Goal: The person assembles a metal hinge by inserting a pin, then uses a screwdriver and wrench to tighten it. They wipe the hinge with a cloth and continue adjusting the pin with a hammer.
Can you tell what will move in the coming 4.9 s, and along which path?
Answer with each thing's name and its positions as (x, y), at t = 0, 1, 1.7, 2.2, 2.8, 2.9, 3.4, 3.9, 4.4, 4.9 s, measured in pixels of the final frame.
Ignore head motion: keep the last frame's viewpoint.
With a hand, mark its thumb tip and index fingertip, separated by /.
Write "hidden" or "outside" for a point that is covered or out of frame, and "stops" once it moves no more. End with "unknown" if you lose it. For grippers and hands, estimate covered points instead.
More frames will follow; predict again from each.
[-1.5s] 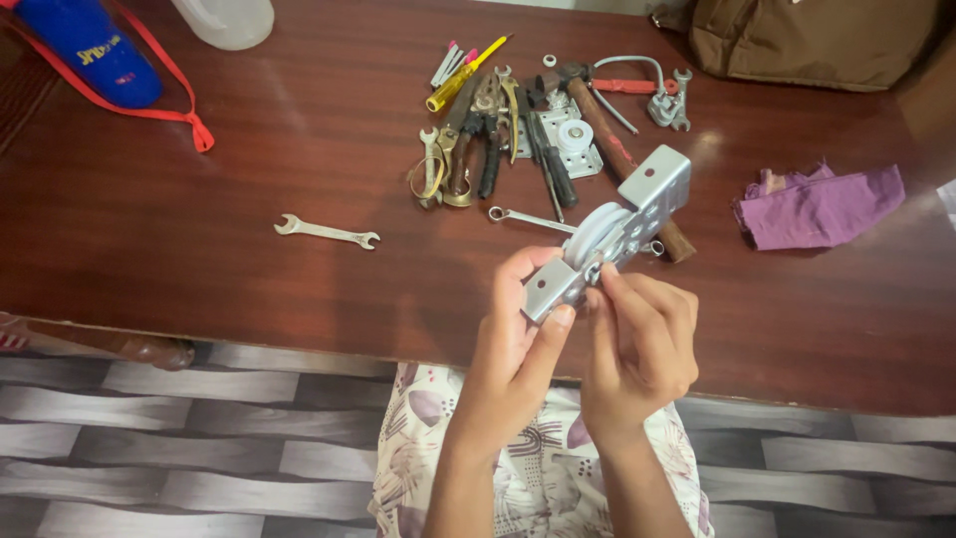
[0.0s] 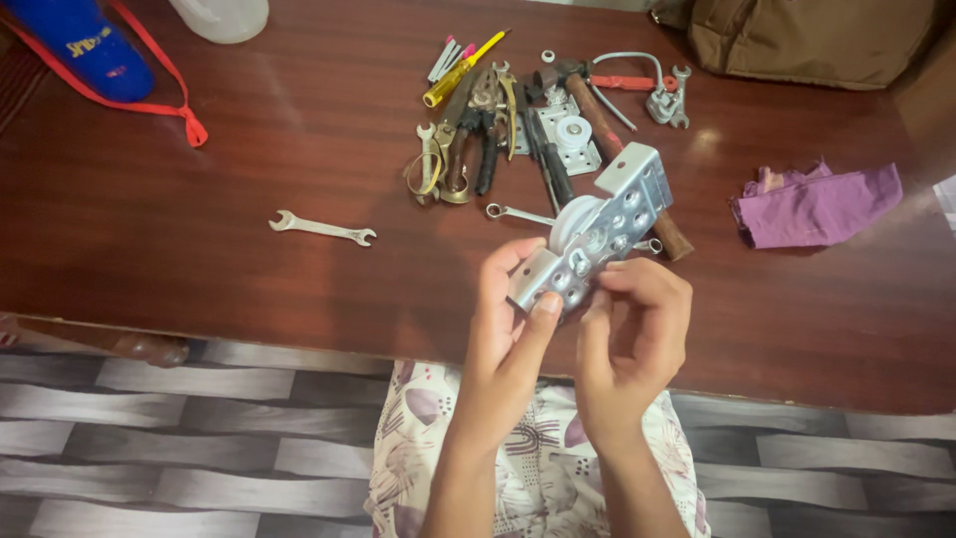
metal bracket with white roller: (593, 232) (590, 237) (576, 241) (571, 239) (571, 243) (573, 244) (566, 273) (590, 326) (564, 324) (574, 317)
purple cloth: (816, 206) (816, 206) (816, 206) (816, 206) (816, 206) (816, 206) (814, 210) (681, 269) (641, 283) (607, 298)
small metal nut: (581, 259) (580, 253) (567, 258) (561, 257) (562, 261) (564, 262) hidden hidden hidden hidden
left hand: (553, 296)/(541, 249) (551, 293)/(542, 246) (542, 293)/(530, 248) (539, 291)/(526, 244) (540, 293)/(530, 249) (540, 288)/(529, 245) (501, 280)/(516, 258) (553, 311)/(559, 306) (535, 299)/(549, 298) (542, 298)/(554, 297)
right hand: (599, 299)/(607, 279) (596, 309)/(592, 258) (585, 302)/(582, 263) (582, 302)/(580, 273) (589, 291)/(576, 258) (589, 289)/(577, 262) (738, 236)/(789, 207) (681, 314)/(685, 306) (596, 342)/(617, 288) (603, 377)/(589, 315)

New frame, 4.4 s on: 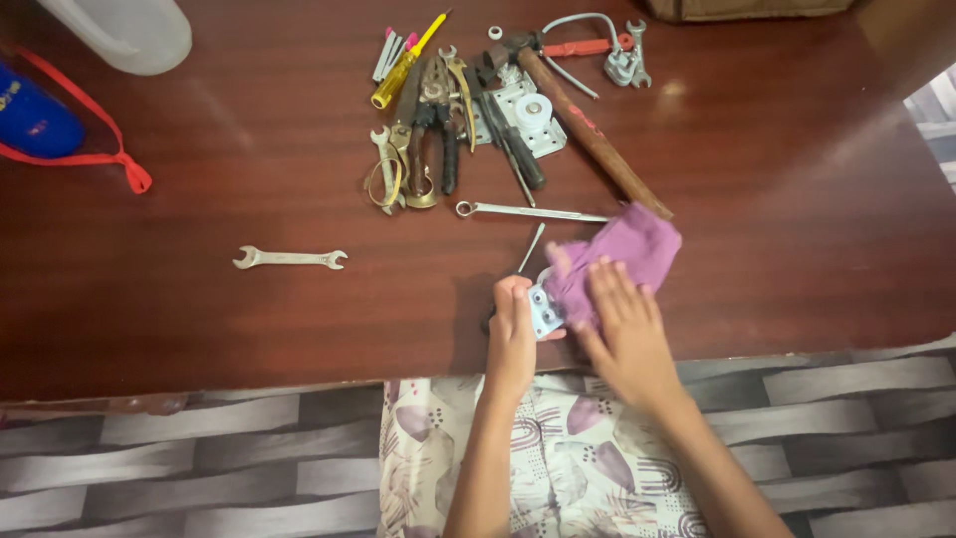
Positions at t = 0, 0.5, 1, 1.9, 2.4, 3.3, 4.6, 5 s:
metal bracket with white roller: (547, 309) (557, 300) (567, 292) (412, 285) (457, 288) (507, 296) (501, 285) (502, 288)
purple cloth: (615, 263) (582, 283) (796, 209) (810, 209) stops
small black-handled screwdriver: (524, 260) (524, 260) (524, 260) (524, 260) (564, 249) (517, 259) (544, 344) (560, 347)
left hand: (514, 289)/(529, 284) (521, 286)/(533, 282) (552, 313)/(535, 292) (386, 306)/(358, 290) (427, 303)/(426, 311) (516, 320)/(473, 274) (474, 305)/(470, 278) (469, 304)/(470, 281)
right hand: (582, 324)/(596, 266) (593, 359)/(570, 298) (748, 236)/(778, 211) (574, 227)/(576, 214) (569, 271)/(567, 250) (525, 268)/(528, 255) (571, 369)/(575, 350) (584, 370)/(586, 338)

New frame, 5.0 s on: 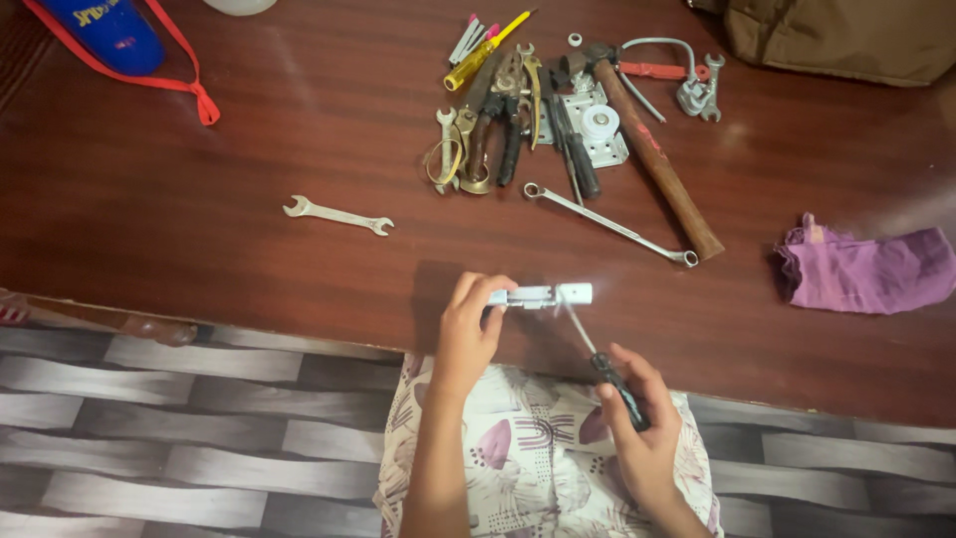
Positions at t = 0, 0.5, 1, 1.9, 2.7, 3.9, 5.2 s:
small black-handled screwdriver: (602, 362) (592, 358) (588, 279) (626, 286) (630, 258) (608, 267) (644, 275)
left hand: (502, 306)/(507, 283) (514, 314)/(515, 284) (516, 316)/(521, 288) (516, 303)/(500, 286) (516, 307)/(505, 287) (521, 307)/(516, 276) (534, 315)/(535, 290)
right hand: (606, 392)/(613, 360) (593, 381)/(594, 346) (578, 291)/(582, 269) (610, 288)/(604, 279) (587, 269)/(606, 242) (554, 278)/(551, 269) (586, 278)/(584, 283)

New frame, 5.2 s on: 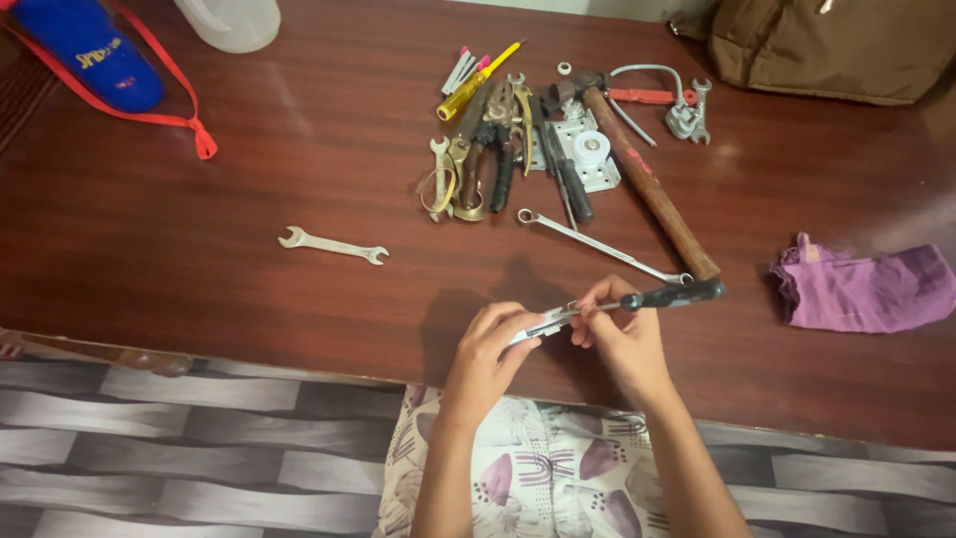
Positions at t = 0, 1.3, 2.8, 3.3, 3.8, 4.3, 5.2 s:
small black-handled screwdriver: (642, 300) (638, 261) (626, 347) (614, 349) (617, 334) (598, 341) (567, 356)

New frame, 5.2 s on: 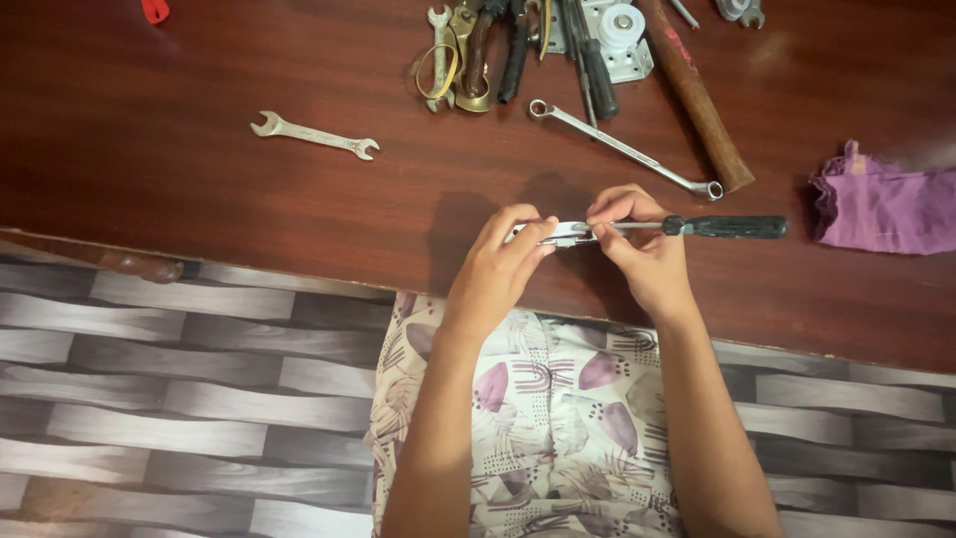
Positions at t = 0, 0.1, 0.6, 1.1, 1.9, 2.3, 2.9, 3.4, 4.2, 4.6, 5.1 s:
small black-handled screwdriver: (683, 226) (680, 226) (682, 227) (697, 231) (733, 238) (808, 141) (675, 92) stops
long thin metal file: (583, 81) (583, 81) (583, 81) (583, 81) (583, 81) (583, 81) (583, 81) (589, 66) (537, 338) (605, 233) (637, 239)
right hand: (595, 232)/(597, 230) (596, 229)/(597, 229) (599, 229)/(598, 227) (608, 228)/(609, 230) (610, 226)/(606, 223) (691, 179)/(684, 160) (609, 126)/(614, 108) (601, 116)/(618, 116) (550, 381)/(527, 377) (649, 282)/(635, 262) (703, 271)/(684, 237)

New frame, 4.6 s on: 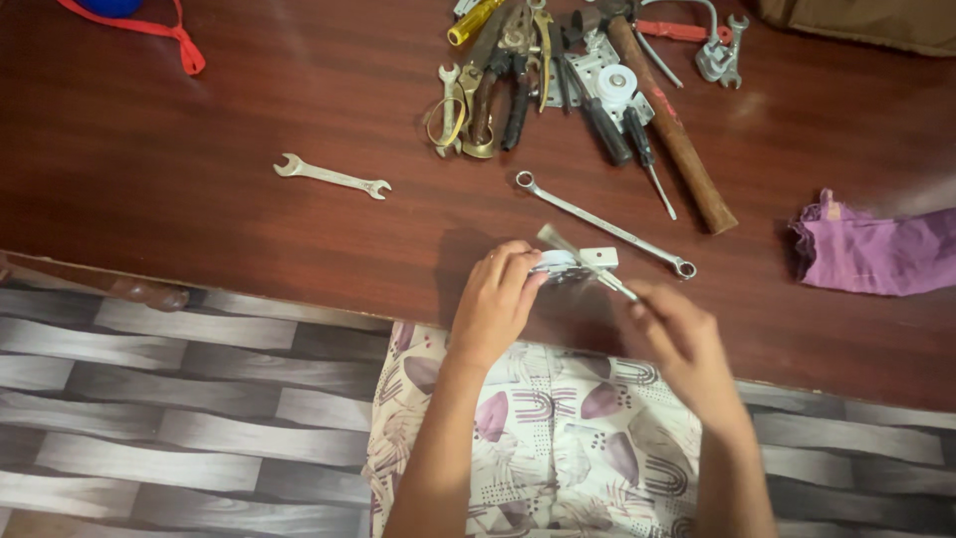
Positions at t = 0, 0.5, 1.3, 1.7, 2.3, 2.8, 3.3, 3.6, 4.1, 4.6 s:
long thin metal file: (596, 269) (626, 275) (608, 248) (607, 219) (635, 235) (649, 243) stops
right hand: (638, 314)/(625, 296) (687, 304)/(669, 273) (652, 264)/(609, 251) (574, 254)/(566, 245) (594, 243)/(590, 245) (601, 244)/(600, 248) (604, 244)/(606, 249) (601, 243)/(600, 251) (606, 241)/(608, 248) (608, 241)/(611, 247)

